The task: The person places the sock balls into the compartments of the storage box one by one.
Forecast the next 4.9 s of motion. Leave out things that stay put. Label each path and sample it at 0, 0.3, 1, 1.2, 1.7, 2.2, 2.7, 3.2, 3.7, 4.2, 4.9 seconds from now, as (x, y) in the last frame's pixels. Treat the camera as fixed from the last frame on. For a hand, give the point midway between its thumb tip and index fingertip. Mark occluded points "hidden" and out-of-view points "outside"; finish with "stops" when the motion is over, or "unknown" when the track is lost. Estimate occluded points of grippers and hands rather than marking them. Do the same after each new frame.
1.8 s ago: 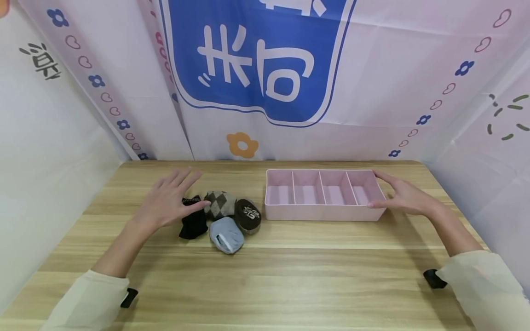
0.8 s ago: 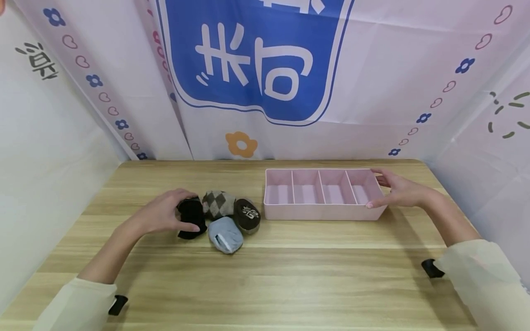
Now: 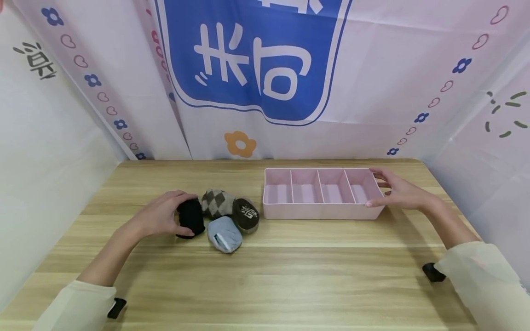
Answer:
black sock ball: (190, 218) (190, 217) (187, 216) (187, 215) (189, 211) (193, 205) (202, 198) (212, 193) (223, 189) (238, 187) (252, 186)
left hand: (190, 215) (189, 214) (185, 212) (185, 210) (187, 207) (190, 201) (199, 193) (206, 188) (217, 185) (232, 184) (247, 182)

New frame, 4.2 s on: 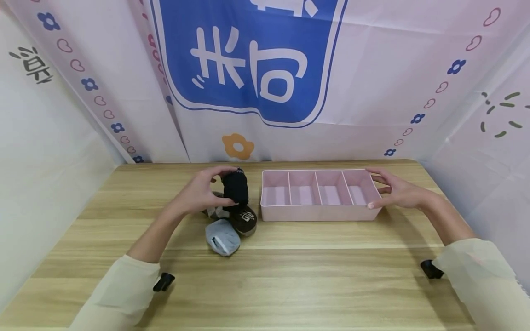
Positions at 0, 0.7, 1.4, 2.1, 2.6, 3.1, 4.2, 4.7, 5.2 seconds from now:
black sock ball: (235, 189) (250, 188) (267, 188) (281, 188) (291, 187) (297, 187) (319, 187) (324, 186) (333, 185)
left hand: (229, 186) (244, 184) (262, 183) (277, 184) (286, 183) (292, 183) (313, 182) (318, 182) (327, 180)

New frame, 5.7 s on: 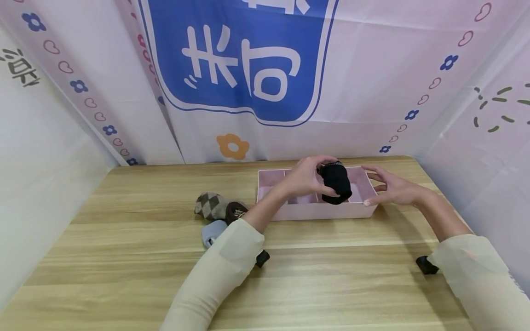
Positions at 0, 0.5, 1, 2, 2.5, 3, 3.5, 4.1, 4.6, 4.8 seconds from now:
black sock ball: (336, 183) (346, 183) (354, 184) (360, 185) (358, 189) stops
left hand: (330, 177) (339, 178) (348, 179) (353, 182) (352, 186) (348, 186) (335, 187) (305, 184) (264, 177) (252, 179)

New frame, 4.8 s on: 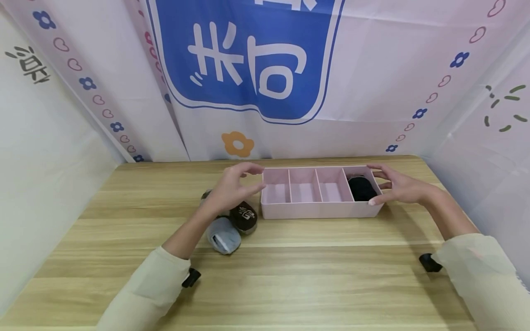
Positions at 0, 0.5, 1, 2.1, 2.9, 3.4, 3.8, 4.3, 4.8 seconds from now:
argyle patterned sock ball: (206, 196) (206, 196) (206, 196) (213, 202) (217, 198) (215, 197) (214, 198) (212, 196) (217, 190)
left hand: (257, 177) (237, 183) (227, 189) (211, 197) (212, 196) (210, 196) (209, 196) (207, 193) (212, 189)

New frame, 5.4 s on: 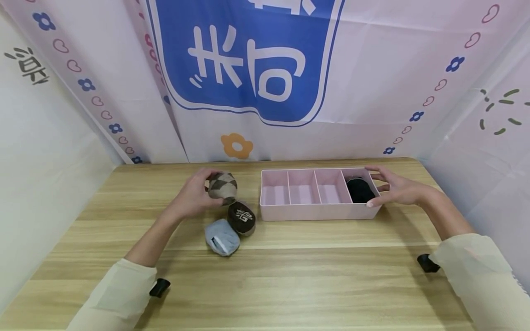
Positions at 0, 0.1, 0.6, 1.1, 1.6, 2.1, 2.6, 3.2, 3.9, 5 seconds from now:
argyle patterned sock ball: (223, 188) (225, 186) (231, 183) (240, 181) (251, 179) (267, 178) (285, 178) (300, 177) (311, 178) (333, 184)
left hand: (216, 187) (218, 186) (224, 182) (234, 179) (244, 177) (260, 177) (279, 177) (294, 176) (305, 178) (328, 182)

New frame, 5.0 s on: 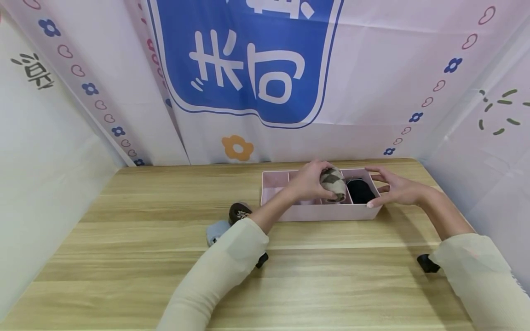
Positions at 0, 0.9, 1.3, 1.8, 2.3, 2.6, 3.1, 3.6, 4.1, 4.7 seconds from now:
brown sock ball with white lettering: (240, 213) (240, 213) (240, 213) (240, 213) (240, 221) (240, 220) (242, 209) (248, 195) (277, 184) (291, 183)
left hand: (328, 183) (317, 178) (267, 176) (241, 202) (240, 215) (240, 215) (242, 204) (249, 189) (276, 180) (290, 179)

